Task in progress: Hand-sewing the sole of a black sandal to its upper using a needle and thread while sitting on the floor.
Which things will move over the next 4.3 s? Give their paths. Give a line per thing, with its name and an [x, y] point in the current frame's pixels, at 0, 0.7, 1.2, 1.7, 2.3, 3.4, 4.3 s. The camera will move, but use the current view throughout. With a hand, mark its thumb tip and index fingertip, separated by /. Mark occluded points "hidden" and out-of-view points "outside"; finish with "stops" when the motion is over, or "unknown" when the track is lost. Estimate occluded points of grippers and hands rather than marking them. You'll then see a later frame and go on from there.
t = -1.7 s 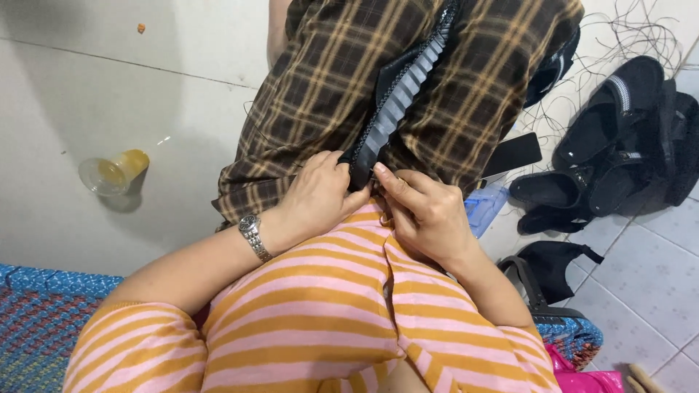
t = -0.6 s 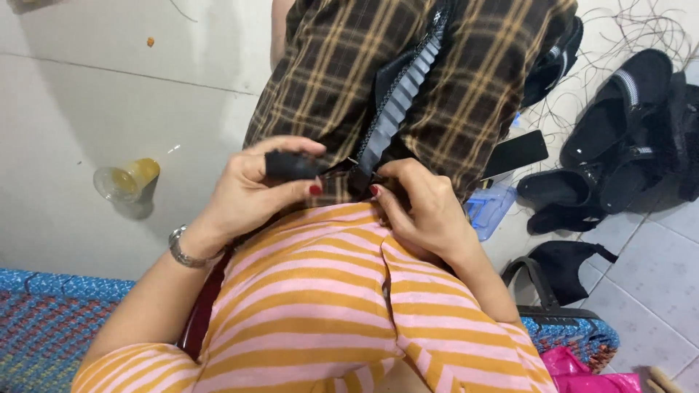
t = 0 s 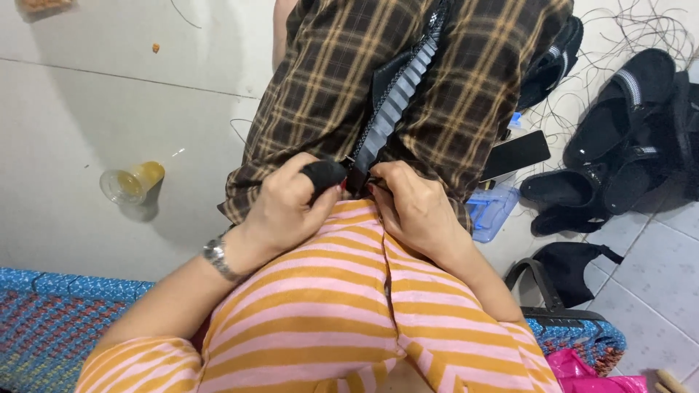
black sandal with white-patterned strap: [393, 98] [388, 96] [390, 94] [397, 98] [386, 89] [387, 82] [422, 127]
wooden-handled sewing awl: [380, 181] [371, 178] [370, 178] [384, 197] [412, 196] [596, 265] [504, 176]
left hand: [340, 188]/[345, 177] [335, 174]/[336, 169] [332, 166]/[332, 164] [361, 190]/[337, 171] [351, 170]/[347, 163] [359, 173]/[353, 152] [426, 126]/[446, 98]
right hand: [375, 186]/[372, 170] [369, 184]/[362, 168] [367, 183]/[359, 168] [397, 212]/[383, 184] [417, 204]/[411, 193] outside [551, 120]/[528, 109]

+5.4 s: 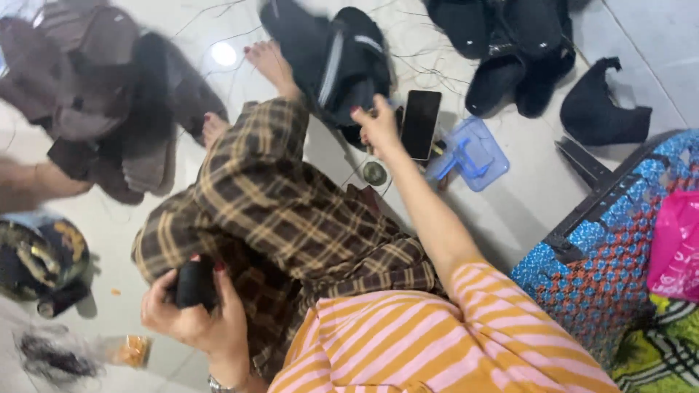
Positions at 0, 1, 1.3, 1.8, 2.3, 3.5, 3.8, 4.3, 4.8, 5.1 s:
black sandal with white-patterned strap: [344, 74] [335, 149] stops
black sandal with gold-patterned strap: hidden outside outside [394, 67] [303, 254] [315, 298] [324, 283] [315, 280] [298, 300] [298, 300]
wooden-handled sewing awl: [371, 129] [456, 25] outside [423, 145] [351, 172] [316, 288] [304, 258] [347, 233] [354, 274] [363, 277]
black sewing thread: hidden hidden hidden hidden hidden hidden [238, 328] [230, 368] [226, 339] [311, 303]
left hand: [217, 269]/[189, 271] [240, 210]/[213, 224] [257, 206]/[246, 215] [259, 246]/[219, 235] [337, 303]/[331, 291] [308, 342]/[306, 316] outside outside outside [324, 329]/[268, 285]
right hand: [362, 114]/[369, 99] outside outside [414, 138]/[401, 121] [327, 185]/[321, 175] [310, 276]/[296, 256] [305, 263]/[291, 239] [329, 234]/[308, 217] [362, 276]/[324, 267] [370, 277]/[335, 278]

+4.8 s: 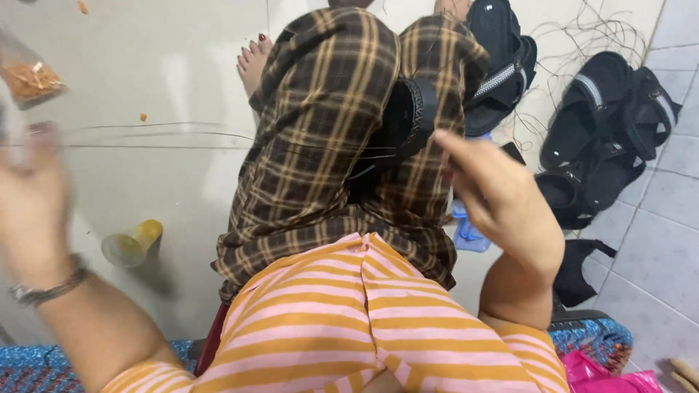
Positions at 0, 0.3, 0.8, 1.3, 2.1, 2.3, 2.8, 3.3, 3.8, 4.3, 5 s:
black sandal with gold-patterned strap: [395, 133] [395, 133] [416, 140] [423, 135] [427, 136] [427, 134] [419, 126] stops
wooden-handled sewing awl: [457, 164] [447, 178] [453, 185] [453, 186] [455, 178] [451, 177] [446, 171] [432, 160] [435, 168] [476, 206] [480, 197]
black sewing thread: [208, 140] [380, 158] hidden hidden hidden hidden hidden [402, 151] [418, 156] [438, 176] [433, 184]
left hand: [80, 127]/[45, 135] [358, 196]/[367, 99] [382, 171]/[419, 101] [393, 163]/[421, 106] [393, 161]/[401, 129] [392, 163]/[400, 129] [407, 171]/[413, 115] [390, 187]/[393, 174] [386, 186]/[407, 173] [384, 186]/[412, 153] [405, 159]/[407, 141]
right hand: [453, 174]/[442, 130] [445, 186]/[427, 155] [449, 197]/[431, 161] [452, 198]/[436, 159] [455, 196]/[440, 164] [452, 192]/[438, 164] [440, 185]/[434, 157] [433, 165]/[434, 156] [432, 168]/[438, 162] [490, 224]/[468, 179] [447, 196]/[449, 198]

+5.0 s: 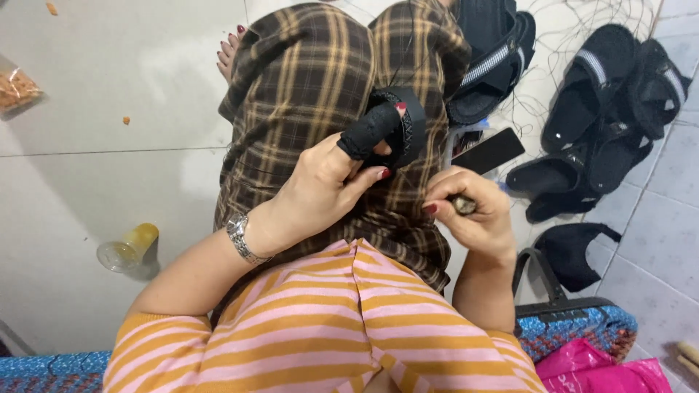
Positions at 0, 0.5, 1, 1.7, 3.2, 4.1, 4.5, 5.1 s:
wooden-handled sewing awl: [461, 203] [406, 194] [651, 237] [431, 190] [442, 179] [440, 190] [417, 171] [420, 171]
black sewing thread: [413, 191] [379, 182] [308, 147] [387, 165] [344, 150] hidden hidden [387, 155]
left hand: [382, 167]/[383, 149] [370, 202]/[369, 187] [232, 120]/[223, 126] [374, 150]/[341, 158] [305, 167]/[274, 100] [378, 164]/[382, 132] [379, 171]/[370, 138] [366, 166]/[372, 153]
right hand: [428, 202]/[430, 203] [390, 177]/[381, 167] [605, 179]/[643, 163] [398, 181]/[399, 184] [435, 188]/[411, 157] [439, 199]/[420, 170] [416, 188]/[412, 159] [422, 183]/[419, 161]

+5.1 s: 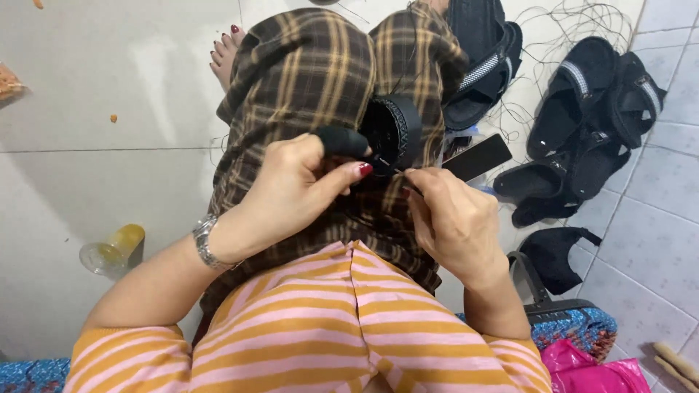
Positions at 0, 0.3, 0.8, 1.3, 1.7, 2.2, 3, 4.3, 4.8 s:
black sandal with gold-patterned strap: [389, 133] [383, 139] [380, 138] [382, 137] [389, 134] [374, 136] [381, 126] [374, 129] [397, 135]
wooden-handled sewing awl: [413, 181] [449, 219] [452, 221] [449, 218] [444, 213] [630, 215] [417, 165] [434, 189] [440, 197]
black sewing thread: [380, 165] [407, 188] [404, 201] [399, 202] [377, 191] [313, 139] [326, 142] [291, 144] hidden
left hand: [359, 177]/[364, 164] [361, 198]/[381, 173] [363, 180]/[373, 143] [364, 178]/[376, 137] [357, 184]/[349, 173] [55, 76]/[20, 65] [343, 207]/[339, 200] [109, 123]/[74, 130] [378, 150]/[381, 122]
right hand: [415, 192]/[411, 171] [465, 243]/[440, 200] [406, 221]/[417, 207] [409, 225]/[414, 220] [420, 210]/[406, 199] [689, 206]/[691, 195] [381, 152]/[400, 106] [423, 200]/[404, 167] [432, 211]/[412, 163]

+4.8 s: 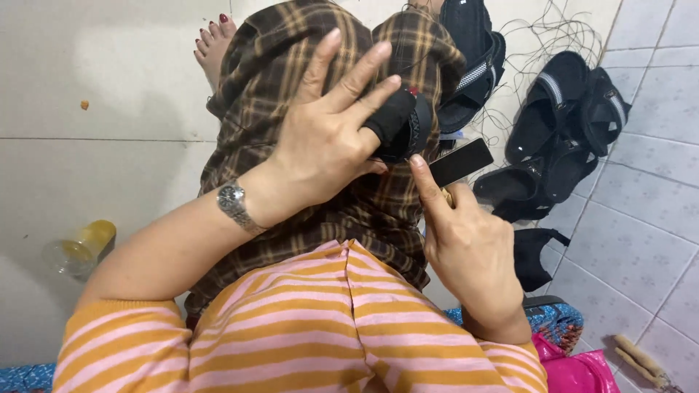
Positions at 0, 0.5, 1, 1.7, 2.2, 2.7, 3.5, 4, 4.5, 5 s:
black sandal with gold-patterned strap: [404, 129] [406, 137] [399, 137] [395, 133] [392, 135] [396, 144] [385, 131] stops
wooden-handled sewing awl: [442, 192] [438, 195] [419, 185] [412, 183] [449, 223] [456, 205] [545, 193] [426, 186] [421, 288] [436, 189]
black sewing thread: hidden hidden hidden [385, 168] [401, 197] [400, 192] [357, 147] [384, 161] [346, 152] [347, 157]
left hand: [383, 143]/[389, 114] [381, 134]/[390, 123] [376, 130]/[387, 118] [368, 181]/[373, 166] [375, 175]/[382, 145] [372, 181]/[367, 163] [292, 145]/[299, 142] [373, 141]/[343, 158] [274, 140]/[252, 121] [307, 158]/[275, 69]
right hand: [433, 206]/[417, 157] [436, 209]/[421, 173] [418, 196]/[404, 166] [412, 187]/[407, 169] [409, 218]/[411, 213] [431, 205]/[425, 204] [544, 189]/[564, 170] [394, 171]/[396, 179] [421, 283]/[393, 269] [429, 199]/[410, 167]

